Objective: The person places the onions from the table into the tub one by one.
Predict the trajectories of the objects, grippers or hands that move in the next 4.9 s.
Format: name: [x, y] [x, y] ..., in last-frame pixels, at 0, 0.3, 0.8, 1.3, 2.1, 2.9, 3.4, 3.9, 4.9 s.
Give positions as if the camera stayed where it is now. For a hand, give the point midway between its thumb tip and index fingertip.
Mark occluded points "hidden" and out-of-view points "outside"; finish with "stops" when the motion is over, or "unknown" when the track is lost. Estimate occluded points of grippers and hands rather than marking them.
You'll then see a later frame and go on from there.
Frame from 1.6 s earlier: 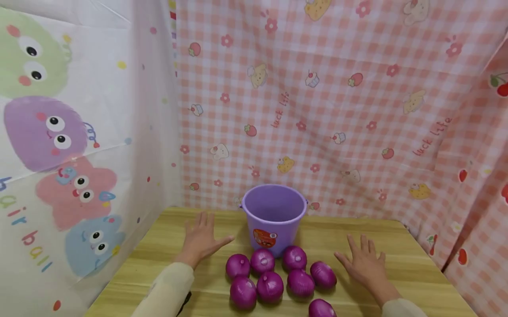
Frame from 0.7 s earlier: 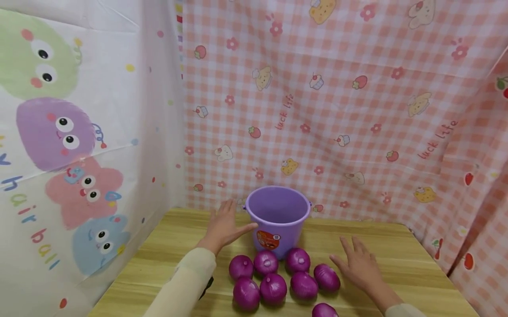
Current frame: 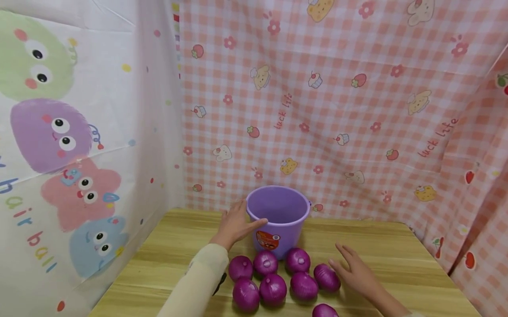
purple onion: [327, 277] [327, 277] [326, 277] [326, 276] [324, 259] [315, 217] [298, 202] [286, 205] hidden
right hand: [328, 247] [326, 256] [325, 267] [323, 270] [321, 253] [312, 211] [295, 196] [285, 196] [291, 200]

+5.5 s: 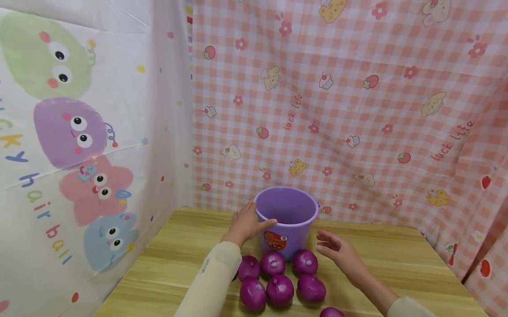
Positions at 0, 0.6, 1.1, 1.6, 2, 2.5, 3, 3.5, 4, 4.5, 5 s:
purple onion: [332, 313] [332, 313] [332, 313] [332, 313] [331, 311] [328, 310] [321, 310] [325, 303] [326, 263] [319, 224] [304, 201]
right hand: [312, 235] [327, 274] [336, 301] [331, 303] [329, 303] [325, 302] [319, 300] [323, 294] [323, 255] [316, 218] [302, 196]

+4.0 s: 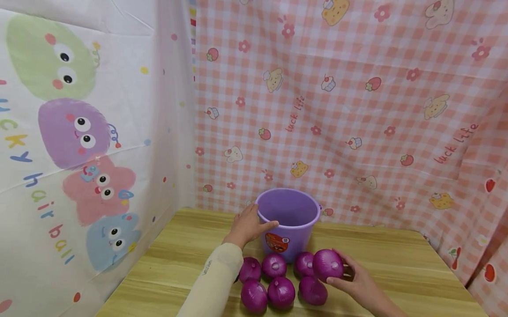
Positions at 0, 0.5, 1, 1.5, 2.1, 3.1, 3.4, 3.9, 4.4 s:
purple onion: [328, 265] [321, 226] [306, 203] [291, 206] [286, 223] stops
right hand: [325, 258] [318, 220] [304, 198] [299, 194] [297, 197] [305, 204] [309, 208] [316, 231] [317, 259]

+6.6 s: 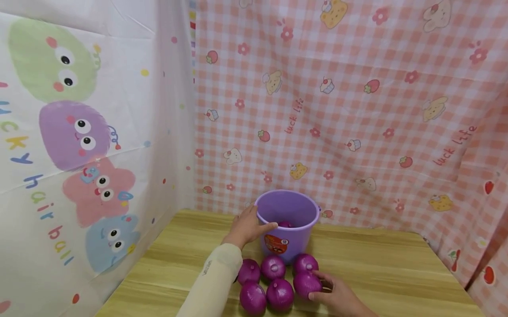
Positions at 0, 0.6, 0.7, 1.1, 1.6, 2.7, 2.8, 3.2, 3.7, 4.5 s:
purple onion: [307, 285] [309, 261] [310, 256] [307, 236] [302, 212] hidden hidden hidden hidden hidden
left hand: [265, 210] [265, 211] [265, 211] [265, 211] [265, 210] [265, 210] [265, 210] [265, 208] [251, 217] [240, 249]
right hand: [307, 277] [308, 253] [308, 248] [306, 230] [301, 207] [299, 208] [301, 210] [302, 214] [302, 214] unknown

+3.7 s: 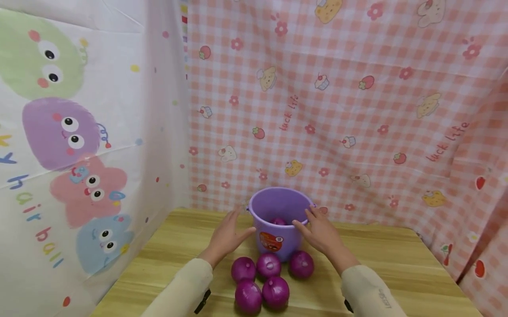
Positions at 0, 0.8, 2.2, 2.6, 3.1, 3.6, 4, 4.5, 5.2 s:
purple onion: [244, 270] [244, 270] [245, 268] [243, 268] [241, 263] [238, 249] [235, 230] [237, 205] [262, 191]
left hand: [246, 215] [235, 248] [242, 263] [242, 263] [239, 257] [238, 244] [234, 226] [236, 201] [261, 188]

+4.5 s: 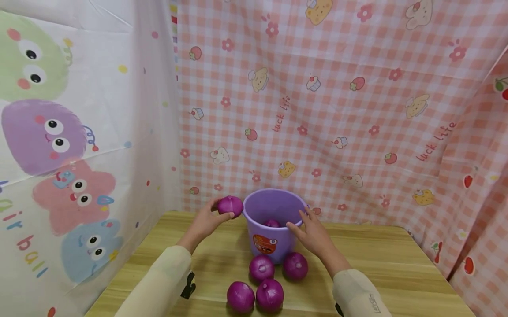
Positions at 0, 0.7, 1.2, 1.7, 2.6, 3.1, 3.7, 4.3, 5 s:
purple onion: [230, 207] [255, 193] [267, 199] hidden hidden hidden hidden hidden hidden
left hand: [229, 204] [254, 190] [264, 195] [263, 198] [245, 203] [232, 217] [230, 245] [234, 264] [239, 284]

